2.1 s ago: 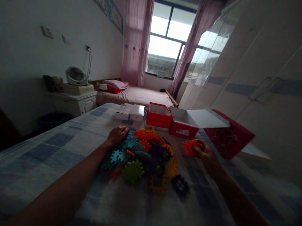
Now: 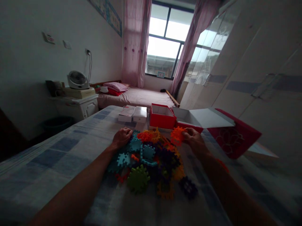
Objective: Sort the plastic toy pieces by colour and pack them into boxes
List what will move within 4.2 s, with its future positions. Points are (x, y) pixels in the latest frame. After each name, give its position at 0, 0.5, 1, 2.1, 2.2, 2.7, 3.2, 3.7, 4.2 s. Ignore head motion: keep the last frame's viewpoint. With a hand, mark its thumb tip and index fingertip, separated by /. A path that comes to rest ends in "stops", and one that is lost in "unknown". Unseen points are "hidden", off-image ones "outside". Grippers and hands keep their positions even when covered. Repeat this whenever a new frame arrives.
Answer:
orange toy gear: (178, 135) (207, 154) (208, 155) hidden hidden hidden hidden hidden hidden
orange toy piece: hidden hidden hidden hidden hidden (155, 160) (161, 135) hidden hidden
left hand: (132, 131)/(132, 135) (132, 131)/(133, 135) (132, 131)/(132, 135) (132, 131)/(132, 135) (132, 131)/(132, 135) (133, 131)/(134, 135) (138, 135)/(139, 135) stops
right hand: (183, 131)/(183, 131) (205, 144)/(203, 141) (172, 143)/(174, 147) (175, 161)/(168, 155) (167, 163)/(163, 160) (158, 157)/(157, 158) (164, 130)/(160, 129) (143, 136)/(145, 135) (141, 137)/(143, 134)

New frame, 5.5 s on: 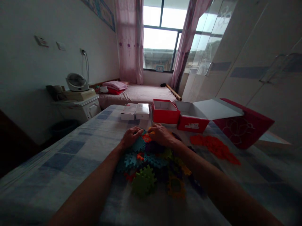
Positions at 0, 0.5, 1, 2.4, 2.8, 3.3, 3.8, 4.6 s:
orange toy gear: (147, 138) (148, 135) (171, 143) hidden hidden hidden hidden hidden
orange toy piece: hidden hidden hidden (154, 150) (162, 139) (197, 139) (195, 140) hidden
left hand: (143, 130)/(142, 136) (141, 128)/(142, 130) (153, 146)/(153, 139) (147, 136)/(148, 135) (147, 136)/(148, 135) (147, 135)/(148, 135) (146, 135)/(147, 134) (141, 130)/(143, 129)
right hand: (151, 135)/(149, 134) (151, 132)/(151, 132) (171, 141)/(169, 142) (155, 156)/(157, 153) (164, 139)/(160, 137) (197, 140)/(193, 136) (158, 155)/(161, 156) (143, 152)/(141, 149)

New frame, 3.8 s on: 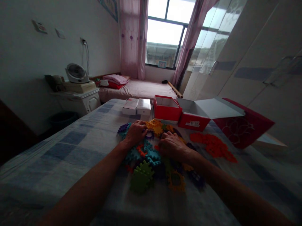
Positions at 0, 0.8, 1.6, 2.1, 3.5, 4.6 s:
orange open-centred toy piece: (141, 151) (142, 151) (147, 144) (145, 144) stops
green toy gear: (142, 176) (142, 176) (142, 176) hidden (136, 137) (132, 137)
left hand: (147, 130)/(148, 130) (143, 125)/(144, 124) (142, 122)/(143, 122) (141, 206)/(154, 188) (135, 133)/(138, 132) (131, 131)/(134, 130)
right hand: (158, 150)/(162, 151) (145, 146)/(143, 143) (151, 138)/(155, 142) (202, 135)/(203, 136) (157, 136)/(161, 135) (145, 144)/(146, 141)

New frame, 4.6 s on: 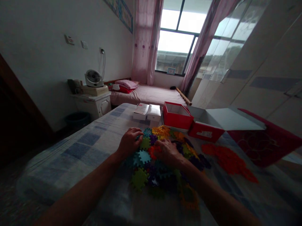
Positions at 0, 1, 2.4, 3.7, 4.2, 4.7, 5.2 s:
orange open-centred toy piece: (155, 152) (225, 149) hidden hidden hidden hidden hidden
red-orange toy piece: (140, 176) (140, 176) (164, 140) hidden hidden hidden hidden
green toothed toy piece: (140, 179) (139, 177) (142, 158) hidden (151, 159) stops
purple toy piece: hidden (204, 161) (204, 161) (200, 160) (206, 154) hidden hidden
bunch of yellow toy pieces: hidden hidden (208, 173) (208, 173) (208, 173) (208, 173) (204, 169)
left hand: (142, 136)/(144, 136) (138, 186)/(144, 173) (138, 158)/(137, 158) (173, 148)/(172, 146) (152, 131)/(152, 131) stops
right hand: (156, 151)/(156, 148) (223, 146)/(224, 139) (169, 139)/(164, 136) (207, 164)/(202, 153) (210, 155)/(204, 152) (200, 171)/(192, 147) (197, 179)/(191, 149)

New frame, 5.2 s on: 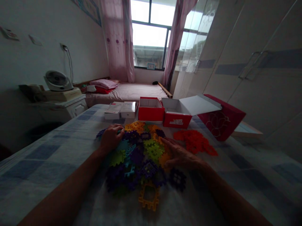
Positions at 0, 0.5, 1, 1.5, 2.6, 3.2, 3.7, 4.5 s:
bunch of yellow toy pieces: (166, 156) (167, 151) (167, 150) (166, 150) (166, 145) (191, 135) (241, 156) (241, 156)
right hand: (165, 166)/(161, 139) (167, 155)/(163, 146) (167, 154)/(165, 147) (166, 153)/(164, 148) (169, 147)/(167, 144) (192, 138)/(192, 134) (245, 150)/(249, 148) (162, 137)/(159, 130)

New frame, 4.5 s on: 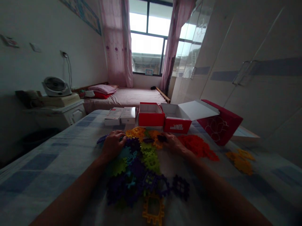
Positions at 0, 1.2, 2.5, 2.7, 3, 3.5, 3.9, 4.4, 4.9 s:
small purple toy piece: (162, 138) (161, 163) stops
bunch of yellow toy gears: (157, 139) (156, 139) (166, 137) (171, 136) (200, 136) (244, 156) (241, 159) (241, 159) hidden
green and yellow toy pieces: hidden hidden (152, 133) (152, 133) (152, 133) (152, 133) (152, 133) (152, 133) (161, 136)
right hand: (163, 143)/(160, 135) (157, 144)/(151, 131) (169, 137)/(166, 132) (172, 138)/(171, 133) (201, 138)/(201, 135) (247, 153)/(245, 149) (246, 149)/(247, 144) (159, 137)/(157, 134) (164, 140)/(163, 138)

